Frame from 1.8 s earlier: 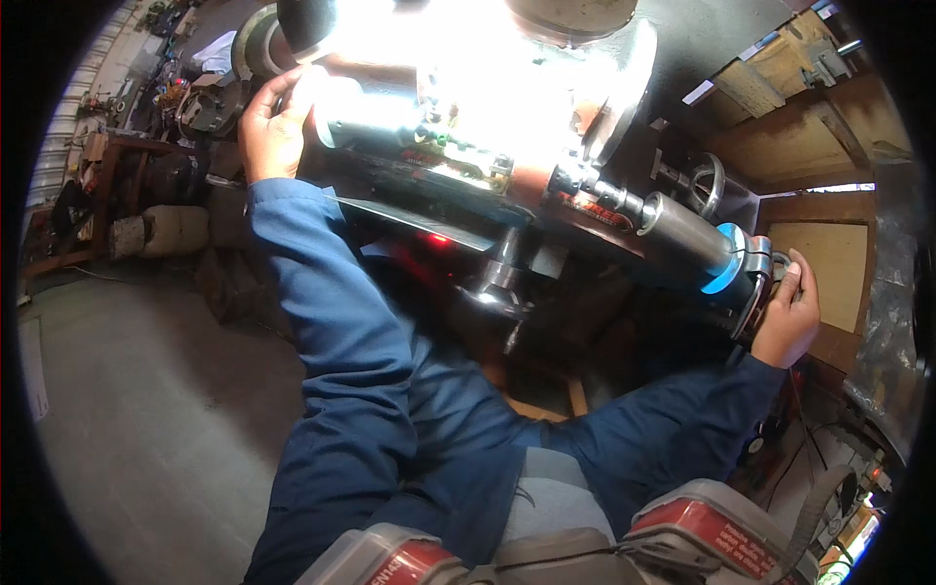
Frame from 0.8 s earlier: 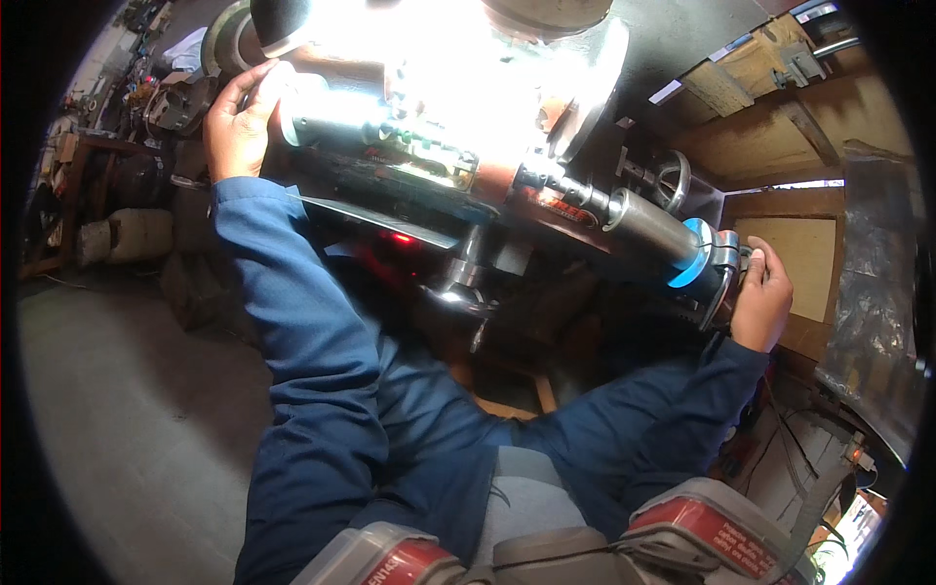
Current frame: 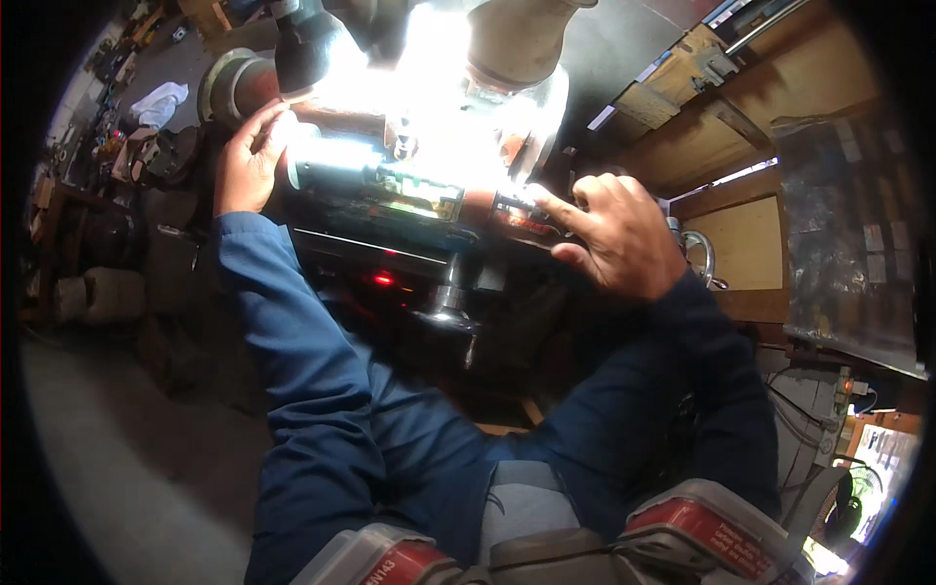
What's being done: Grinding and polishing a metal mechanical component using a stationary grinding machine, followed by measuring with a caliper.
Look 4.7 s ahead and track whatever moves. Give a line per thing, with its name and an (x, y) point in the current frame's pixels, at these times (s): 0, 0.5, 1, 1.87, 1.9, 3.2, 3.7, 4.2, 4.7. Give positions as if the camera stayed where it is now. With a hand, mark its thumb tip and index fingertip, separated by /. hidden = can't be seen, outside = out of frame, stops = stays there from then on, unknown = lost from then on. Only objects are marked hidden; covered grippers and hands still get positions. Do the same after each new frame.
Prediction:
chrome feed wheel with crank handle: (448, 319) (448, 319) (448, 319) (448, 319) (448, 319) (448, 319) (448, 319) (448, 319) (423, 310)
left hand: (286, 125)/(285, 110) (287, 128)/(288, 111) (287, 125)/(284, 111) (289, 121)/(282, 112) (289, 122)/(281, 112) (279, 124)/(276, 114) (271, 120)/(268, 115) (430, 291)/(423, 278) (395, 290)/(392, 283)
right hand: (562, 245)/(549, 185) (589, 159)/(560, 117) (575, 116)/(562, 107) (730, 351)/(719, 335) (744, 342)/(737, 319) (704, 270)/(712, 246) (703, 245)/(701, 224) (698, 241)/(704, 222) (708, 247)/(713, 236)

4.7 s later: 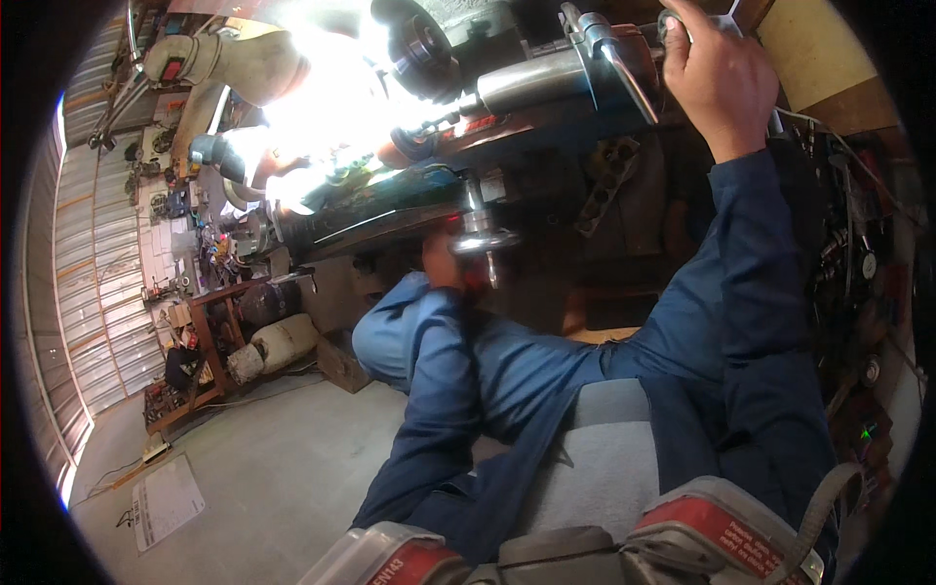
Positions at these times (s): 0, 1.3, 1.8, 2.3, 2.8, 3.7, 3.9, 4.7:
spoked metal handwheel: (677, 37) (687, 45) (693, 48) (685, 41) (697, 47) (744, 43) (735, 55) (717, 53)
steel camshaft: (420, 133) (422, 125) (424, 126) (417, 133) (441, 121) (517, 80) (491, 88) (432, 124)
left hand: (456, 234)/(455, 229) (456, 223)/(489, 210) (465, 220)/(489, 214) (439, 228)/(442, 219) (278, 184)/(272, 179) (282, 174)/(273, 174) (286, 175)/(273, 173) (280, 183)/(272, 178)
right hand: (678, 21)/(676, 3) (686, 44)/(687, 20) (691, 64)/(706, 40) (686, 34)/(678, 3) (666, 8)/(669, 13) (669, 0)/(678, 18) (678, 3)/(685, 3) (690, 30)/(694, 7)

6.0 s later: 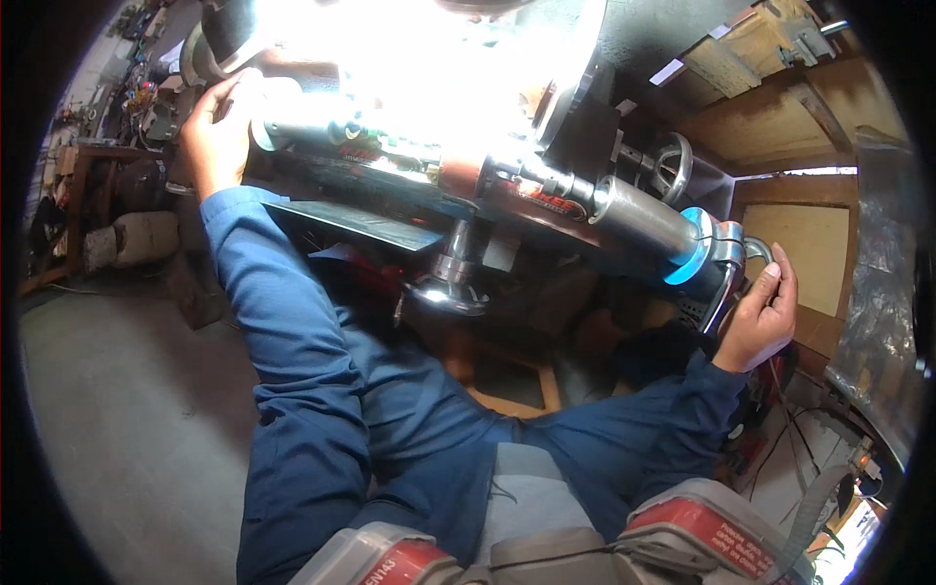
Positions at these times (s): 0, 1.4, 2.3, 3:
steel camshaft: (496, 167) (478, 164) stops
right hand: (776, 264)/(776, 245) (772, 268)/(774, 249) (754, 320)/(772, 309) (753, 314)/(771, 298)

